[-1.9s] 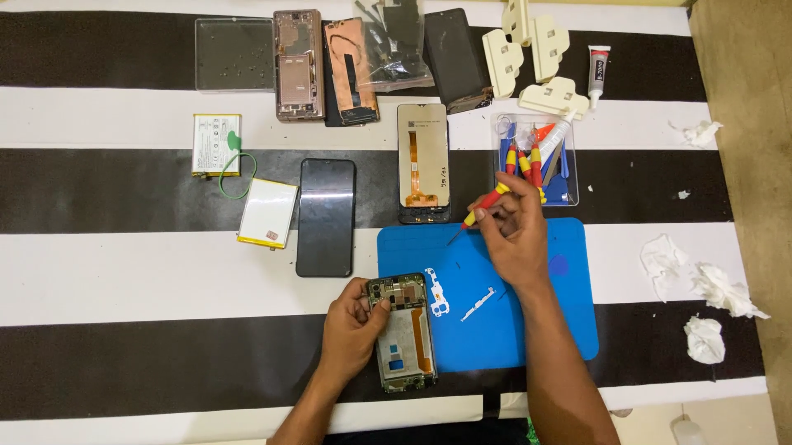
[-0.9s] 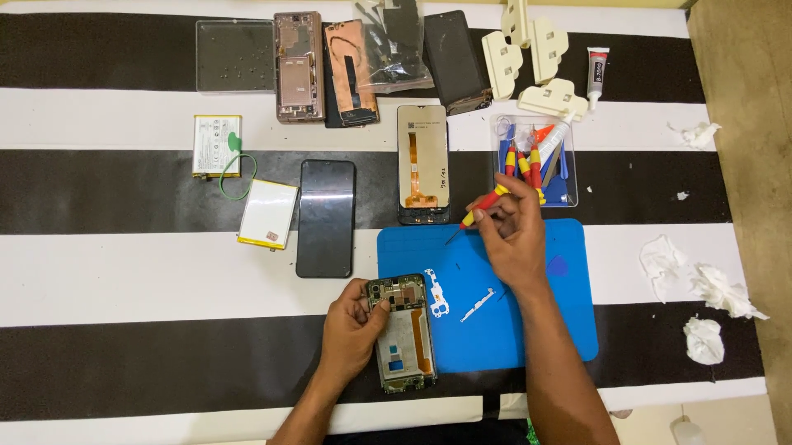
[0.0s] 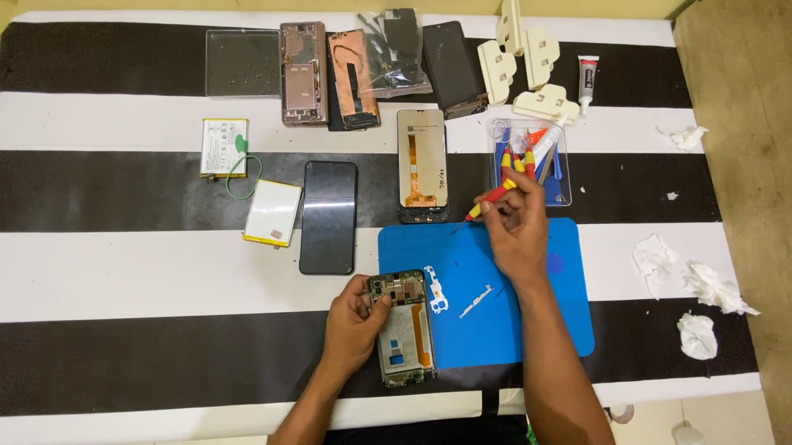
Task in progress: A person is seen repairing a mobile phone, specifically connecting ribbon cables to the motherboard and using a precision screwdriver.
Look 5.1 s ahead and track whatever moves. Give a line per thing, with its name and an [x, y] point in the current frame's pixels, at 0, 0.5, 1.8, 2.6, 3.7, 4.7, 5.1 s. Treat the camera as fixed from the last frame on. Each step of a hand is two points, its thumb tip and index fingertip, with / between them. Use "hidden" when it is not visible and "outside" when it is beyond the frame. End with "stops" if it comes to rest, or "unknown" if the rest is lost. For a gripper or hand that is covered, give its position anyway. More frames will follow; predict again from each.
red and yellow precision screwdriver: [488, 201] [490, 201] [466, 258] [464, 262] [454, 275] [441, 279] [443, 273]
right hand: [483, 203]/[504, 172] [485, 204]/[506, 174] [466, 268]/[491, 226] [466, 268]/[494, 231] [456, 279]/[474, 247] [434, 288]/[446, 262] [440, 280]/[453, 256]

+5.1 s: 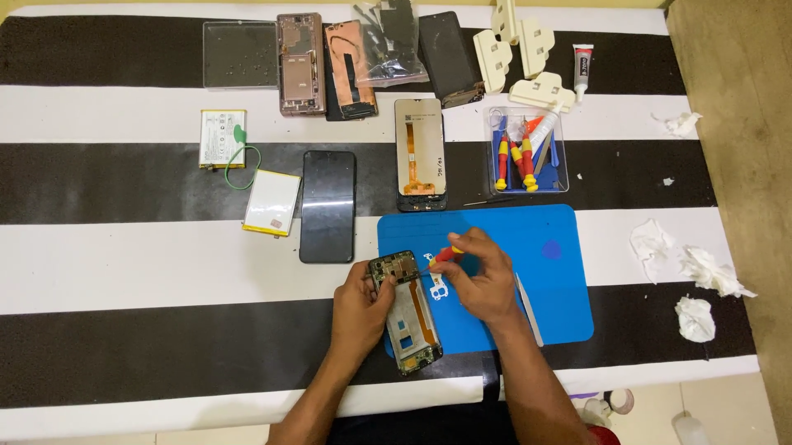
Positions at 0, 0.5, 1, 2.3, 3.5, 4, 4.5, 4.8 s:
opened phone chassis with exposed motherboard: [406, 313] [405, 312] [405, 312] [405, 313] [389, 308] stops
red and yellow precision screwdriver: [443, 257] [442, 256] [448, 253] [450, 253] [435, 280] stops
left hand: [394, 276]/[389, 268] [394, 274]/[388, 267] [393, 275]/[387, 269] [393, 274]/[388, 269] [390, 279]/[370, 263] [391, 275]/[380, 267] [395, 275]/[380, 275] [393, 276]/[379, 274]
right hand: [440, 264]/[452, 239] [444, 259]/[447, 237] [450, 259]/[467, 233] [445, 258]/[461, 232] [428, 284]/[444, 273] [428, 286]/[439, 275] [428, 290]/[433, 288] [428, 286]/[438, 279]

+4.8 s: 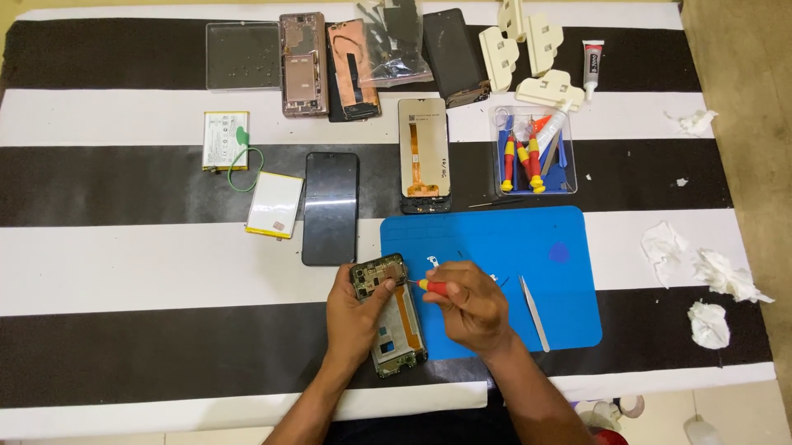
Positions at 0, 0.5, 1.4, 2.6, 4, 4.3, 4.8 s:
opened phone chassis with exposed motherboard: [390, 315] [389, 316] [391, 316] [398, 325] [381, 344] [371, 346] [397, 322]
red and yellow precision screwdriver: [433, 287] [435, 280] [429, 281] [448, 264] [468, 252] [463, 252] [447, 249]
left hand: [394, 280]/[380, 278] [396, 280]/[381, 280] [393, 279]/[379, 276] [381, 289]/[384, 281] [365, 287]/[386, 284] [357, 292]/[372, 292] [381, 291]/[384, 286]
right hand: [429, 291]/[438, 285] [434, 289]/[449, 272] [427, 286]/[435, 280] [452, 273]/[474, 250] [479, 247]/[500, 221] [475, 247]/[493, 220] [440, 259]/[438, 230]

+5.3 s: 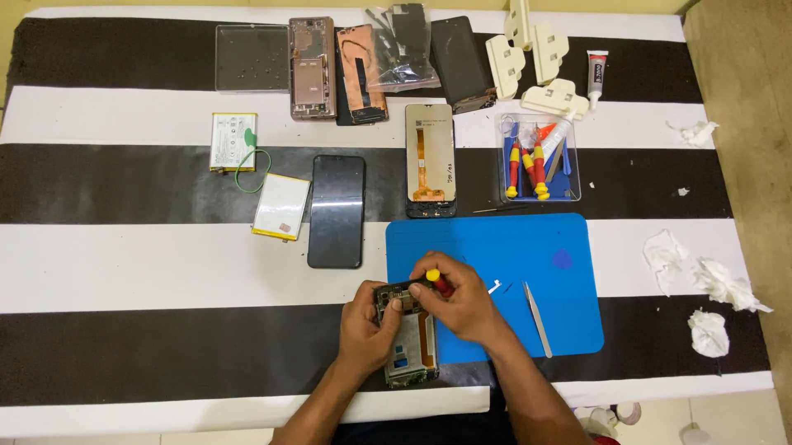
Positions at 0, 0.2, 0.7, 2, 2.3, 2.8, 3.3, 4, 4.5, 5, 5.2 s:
opened phone chassis with exposed motherboard: [407, 334] [408, 334] [409, 336] [412, 327] [413, 332] [414, 325] [411, 315] stops
red and yellow precision screwdriver: [439, 282] [441, 282] [440, 289] [433, 301] [431, 300] [424, 302] [496, 261] [477, 272] [473, 281] stops
left hand: [397, 301]/[395, 298] [399, 302]/[400, 292] [400, 302]/[398, 299] [384, 307]/[396, 257] [389, 315]/[398, 258] [380, 302]/[389, 263] [387, 288]/[397, 248] [399, 289]/[399, 263] stops
right hand: [412, 287]/[413, 282] [415, 287]/[414, 281] [412, 290]/[408, 286] [412, 298]/[403, 272] [414, 300]/[398, 271] [426, 298]/[393, 273] [475, 259]/[468, 244] [462, 278]/[505, 245] [458, 284]/[508, 259] stops

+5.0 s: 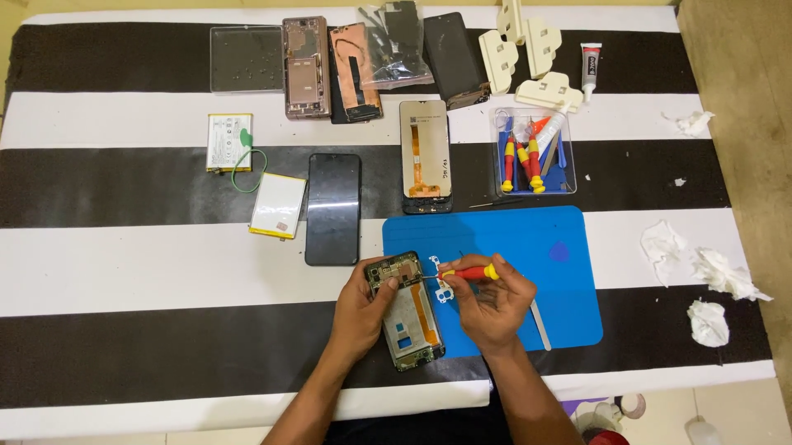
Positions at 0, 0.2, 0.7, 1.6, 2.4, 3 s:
right hand: [448, 274]/[496, 248] [449, 276]/[498, 251] [450, 275]/[501, 251] [447, 279]/[498, 258] [448, 276]/[500, 256] [438, 280]/[479, 259]

